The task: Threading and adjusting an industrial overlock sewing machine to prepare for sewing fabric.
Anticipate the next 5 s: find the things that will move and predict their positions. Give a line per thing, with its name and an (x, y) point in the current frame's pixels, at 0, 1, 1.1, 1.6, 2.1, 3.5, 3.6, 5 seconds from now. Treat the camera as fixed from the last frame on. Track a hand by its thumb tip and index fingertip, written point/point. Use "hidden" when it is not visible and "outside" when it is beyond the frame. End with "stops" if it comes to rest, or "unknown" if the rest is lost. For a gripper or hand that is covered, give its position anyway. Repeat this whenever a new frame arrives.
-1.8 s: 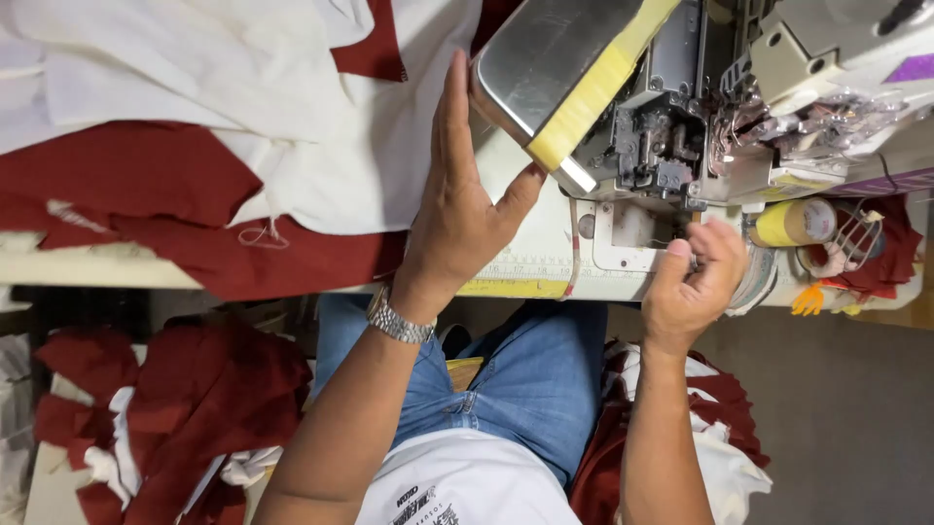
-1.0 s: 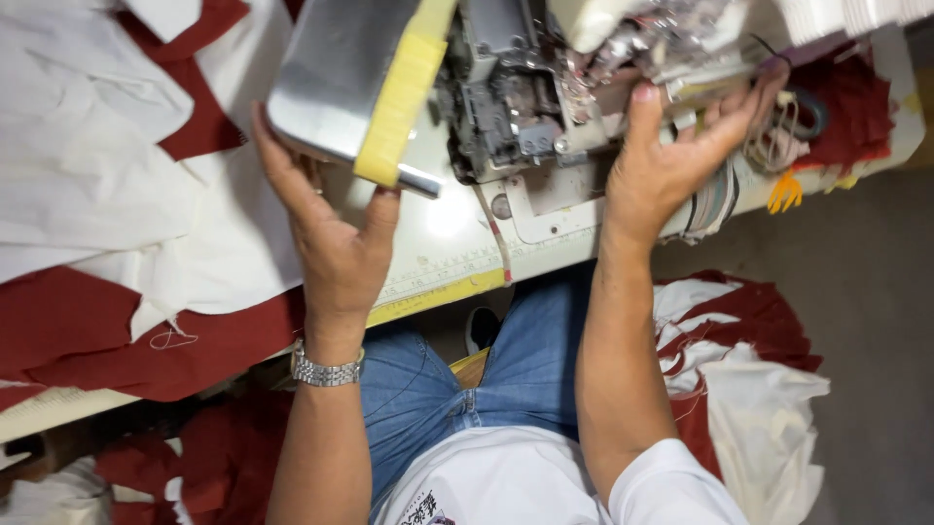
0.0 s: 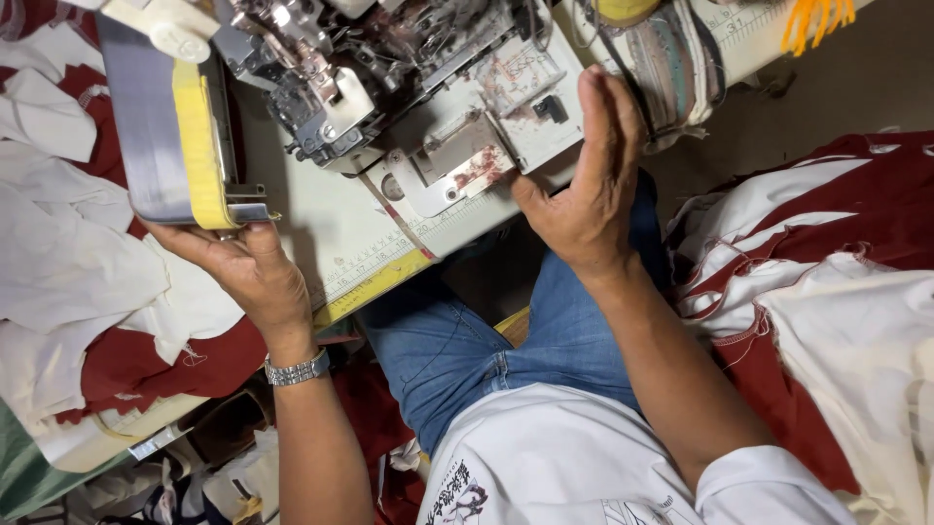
metal tweezers: hidden hidden hidden (604, 201) (529, 32) (436, 121) (445, 111) (405, 120)
left hand: (249, 218)/(141, 208) (272, 213)/(142, 198) (254, 222)/(145, 194) (256, 222)/(146, 201) (245, 227)/(134, 206) (254, 218)/(144, 206) stops
right hand: (512, 177)/(596, 81) outside outside (614, 226)/(615, 223) (513, 71)/(547, 84) (436, 130)/(470, 122) (456, 113)/(493, 121) (409, 124)/(450, 132)

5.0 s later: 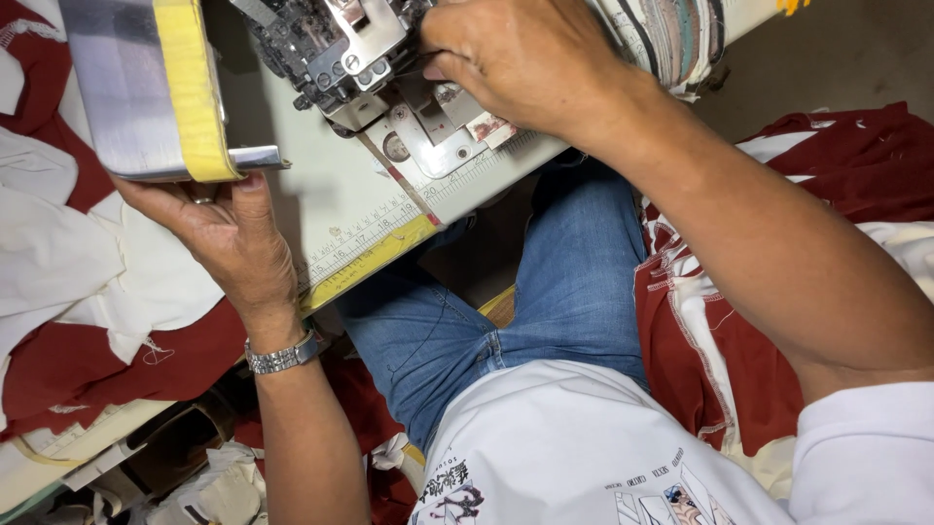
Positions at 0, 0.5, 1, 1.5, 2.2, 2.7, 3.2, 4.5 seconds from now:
steel cloth plate with yellow tape: (149, 76) (148, 71) (143, 63) (138, 62) (141, 58) (129, 60) (125, 60) (141, 58)
metal tweezers: (420, 61) (409, 19) (412, 18) (417, 20) (458, 49) (457, 47) (460, 77) (489, 25)
left hand: (245, 168)/(112, 153) (246, 166)/(108, 148) (239, 168)/(105, 162) (239, 170)/(102, 162) (240, 169)/(103, 163) (238, 175)/(99, 167) (233, 174)/(96, 168) (243, 168)/(110, 146)
right hand: (423, 67)/(471, 75) (452, 56)/(448, 89) (422, 51)/(440, 88) (428, 40)/(470, 84) (448, 62)/(470, 69) (473, 49)/(509, 49) (515, 65)/(515, 108) (502, 44)/(505, 28)

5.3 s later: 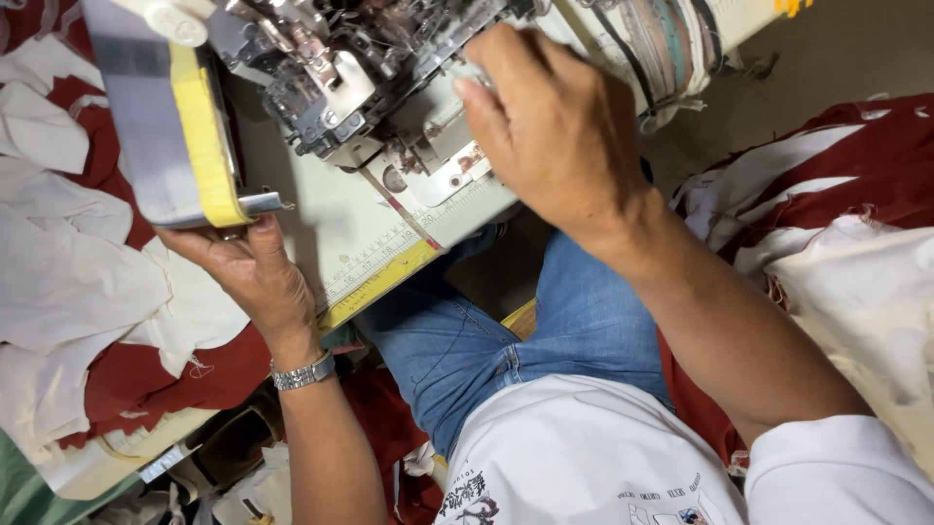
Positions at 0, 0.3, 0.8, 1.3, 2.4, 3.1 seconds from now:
metal tweezers: (464, 70) (423, 28) (460, 23) (458, 26) (506, 77) (500, 206)
right hand: (465, 68)/(483, 75) (429, 45)/(440, 26) (460, 23)/(474, 37) (465, 30)/(475, 42) (505, 79)/(521, 85) (500, 208)/(516, 198)

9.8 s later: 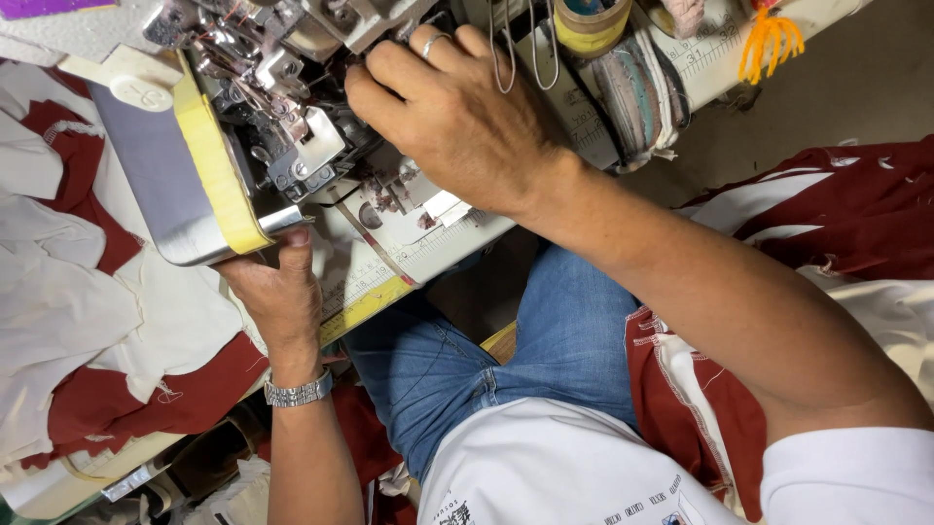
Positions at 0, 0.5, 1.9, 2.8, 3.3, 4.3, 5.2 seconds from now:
metal tweezers: (355, 61) (383, 104) (350, 99) (371, 102) (382, 103) (338, 66) (336, 74)
left hand: (297, 225)/(240, 208) (297, 225)/(239, 206) (295, 217)/(247, 207) (296, 218)/(244, 206) (300, 222)/(257, 195) (298, 218)/(238, 201) (298, 218)/(230, 199)
right hand: (376, 82)/(361, 76) (406, 100)/(416, 118) (384, 94)/(394, 125) (370, 86)/(375, 111) (398, 101)/(423, 120) (356, 77)/(369, 81) (359, 72)/(368, 81)

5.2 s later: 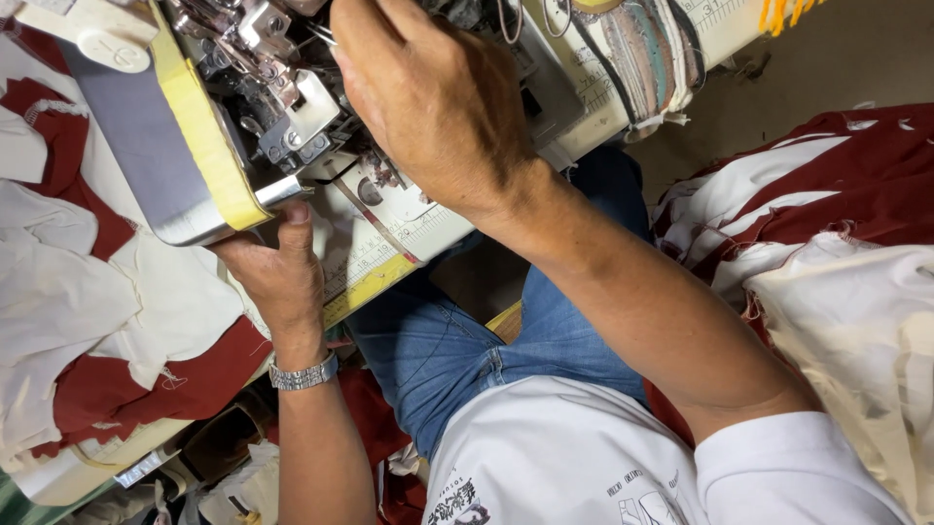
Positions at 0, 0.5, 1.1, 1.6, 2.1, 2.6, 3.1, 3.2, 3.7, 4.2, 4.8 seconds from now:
steel cloth plate with yellow tape: (166, 140) (164, 140) (162, 139) (161, 140) (165, 143) (165, 145) (168, 143) (167, 143) (173, 143) (176, 138) (205, 138)
metal tweezers: (325, 36) (321, 32) (333, 31) (323, 29) (375, 75) (358, 53) (344, 54) (360, 52) (376, 61) (405, 74) (440, 89)
left hand: (294, 199)/(223, 181) (295, 198)/(229, 182) (294, 199)/(217, 183) (293, 201)/(223, 187) (293, 197)/(221, 182) (295, 197)/(225, 184) (297, 196)/(234, 182) (298, 197)/(236, 182) (300, 199)/(227, 182) (304, 199)/(215, 181) (318, 205)/(218, 184)
right hand: (350, 34)/(361, 43) (355, 25)/(356, 39) (351, 36)/(360, 25) (341, 19)/(352, 27) (376, 81)/(409, 90) (367, 49)/(382, 58) (350, 55)/(369, 50) (369, 49)/(388, 57) (386, 65)/(410, 50) (387, 52)/(389, 36) (429, 92)/(448, 101)

